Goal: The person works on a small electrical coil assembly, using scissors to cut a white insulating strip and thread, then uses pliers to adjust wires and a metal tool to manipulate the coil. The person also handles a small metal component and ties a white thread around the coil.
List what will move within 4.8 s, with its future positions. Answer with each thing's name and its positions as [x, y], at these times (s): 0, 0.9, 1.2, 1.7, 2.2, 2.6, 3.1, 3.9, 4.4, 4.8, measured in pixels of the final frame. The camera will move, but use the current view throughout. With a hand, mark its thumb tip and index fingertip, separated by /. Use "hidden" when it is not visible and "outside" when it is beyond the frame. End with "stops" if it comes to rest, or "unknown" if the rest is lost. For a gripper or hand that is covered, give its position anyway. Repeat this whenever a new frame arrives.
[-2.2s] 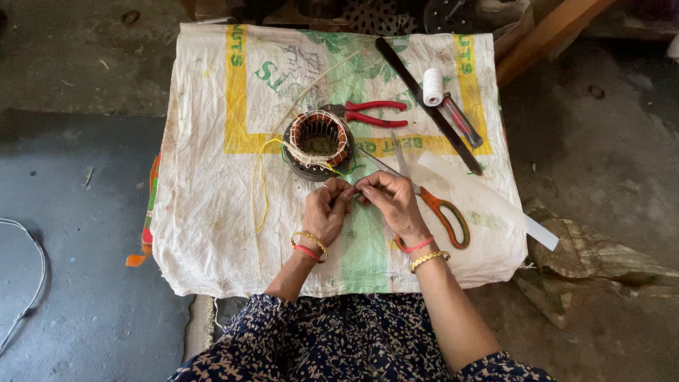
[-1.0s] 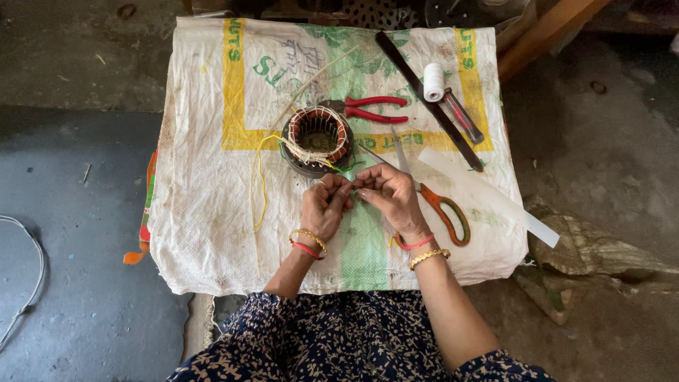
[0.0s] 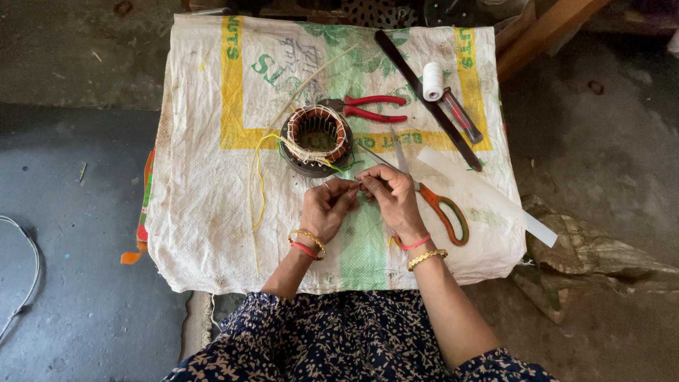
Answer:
thin metal wire needle: [360, 183] [357, 185] [357, 184] [376, 173] [366, 176] [382, 185] [386, 172] stops
left hand: [353, 193]/[356, 189] [352, 192]/[352, 190] [353, 192]/[352, 190] [356, 196]/[355, 186] [355, 180]/[355, 177] [379, 195]/[377, 191] [382, 180]/[382, 181] stops
right hand: [362, 181]/[359, 182] [361, 186]/[360, 188] [361, 185]/[361, 187] [381, 168]/[379, 175] [377, 174]/[374, 178] [388, 175]/[388, 178] [401, 160]/[395, 161] [391, 171]/[393, 167] stops

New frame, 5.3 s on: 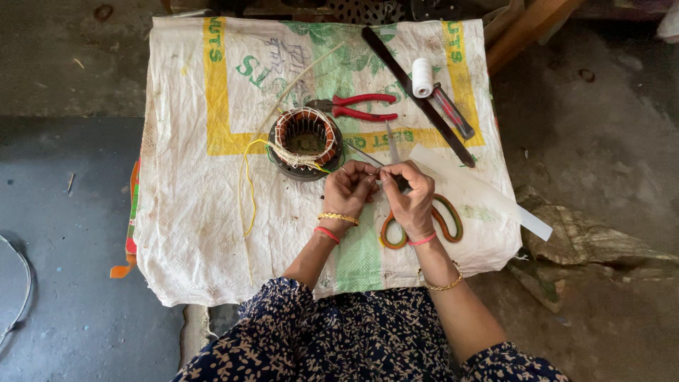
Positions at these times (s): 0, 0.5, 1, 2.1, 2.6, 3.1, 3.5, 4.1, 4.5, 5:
right hand: [385, 172]/[385, 172] [384, 174]/[384, 171] [383, 176]/[384, 172] [384, 175]/[384, 173] [382, 176]/[384, 173] [385, 172]/[389, 171] [394, 166]/[393, 165] [385, 169]/[387, 173] [392, 161]/[394, 166] [419, 88]/[431, 73]

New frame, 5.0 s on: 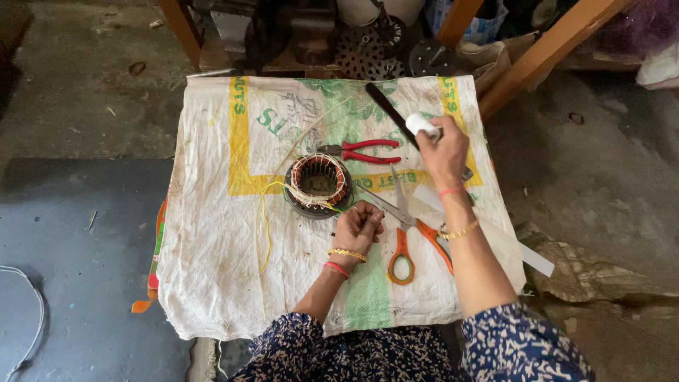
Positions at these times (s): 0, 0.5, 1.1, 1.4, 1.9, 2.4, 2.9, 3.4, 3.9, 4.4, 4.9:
white thread spool: [422, 127] [403, 202] [400, 219] [403, 214] [413, 192] stops
thin metal wire needle: [380, 214] [384, 237] [386, 227] [360, 236] [335, 234] [370, 242] [383, 216] [383, 219] [386, 222] stops
left hand: [379, 215]/[379, 219] [385, 236]/[383, 234] [387, 227]/[386, 229] [358, 232]/[357, 236] [333, 233]/[334, 236] [364, 241]/[367, 242] [376, 218]/[377, 218] [378, 222]/[380, 219] [381, 224]/[378, 214] [381, 224]/[374, 209] [382, 224]/[373, 210]
right hand: [420, 135]/[430, 122] [428, 199]/[409, 200] [423, 218]/[407, 213] [424, 211]/[417, 203] [415, 199]/[428, 182] [388, 195]/[386, 192] [401, 217]/[404, 216] [389, 226]/[397, 225] [393, 222]/[403, 224] stops

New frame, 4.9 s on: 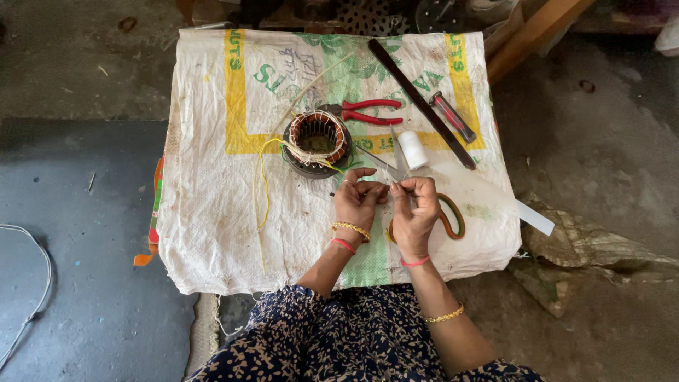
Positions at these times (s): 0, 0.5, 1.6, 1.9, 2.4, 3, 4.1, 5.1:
thin metal wire needle: [387, 187] [386, 185] [381, 183] [384, 186] [378, 195] [374, 182] [372, 185] [379, 184]
left hand: [381, 187]/[372, 173] [382, 187]/[373, 173] [374, 197]/[380, 158] [372, 197]/[375, 156] [368, 204]/[377, 190] [371, 196]/[378, 188] [366, 188]/[366, 187] [373, 187]/[373, 187]
right hand: [394, 184]/[403, 186] [393, 184]/[404, 186] [389, 179]/[390, 178] [388, 174]/[390, 180] [385, 174]/[384, 179] [373, 167]/[375, 173] [389, 181]/[386, 167] [402, 176]/[404, 172]

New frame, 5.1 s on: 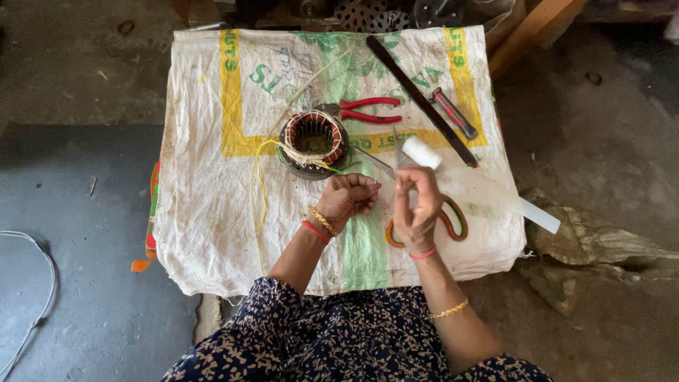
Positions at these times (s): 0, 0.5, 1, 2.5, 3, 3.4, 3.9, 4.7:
left hand: [373, 189]/[373, 189] [370, 185]/[373, 183] [370, 181]/[373, 182] [369, 178]/[369, 188] [368, 181]/[370, 188] [367, 181]/[372, 187] [379, 175]/[376, 191] [381, 180]/[371, 191]
right hand: [401, 179]/[403, 174] [383, 188]/[380, 177] [377, 192]/[379, 186] [378, 183]/[383, 187] [374, 193]/[378, 187] [379, 190]/[378, 186] [376, 192]/[378, 191] [378, 197]/[384, 201]

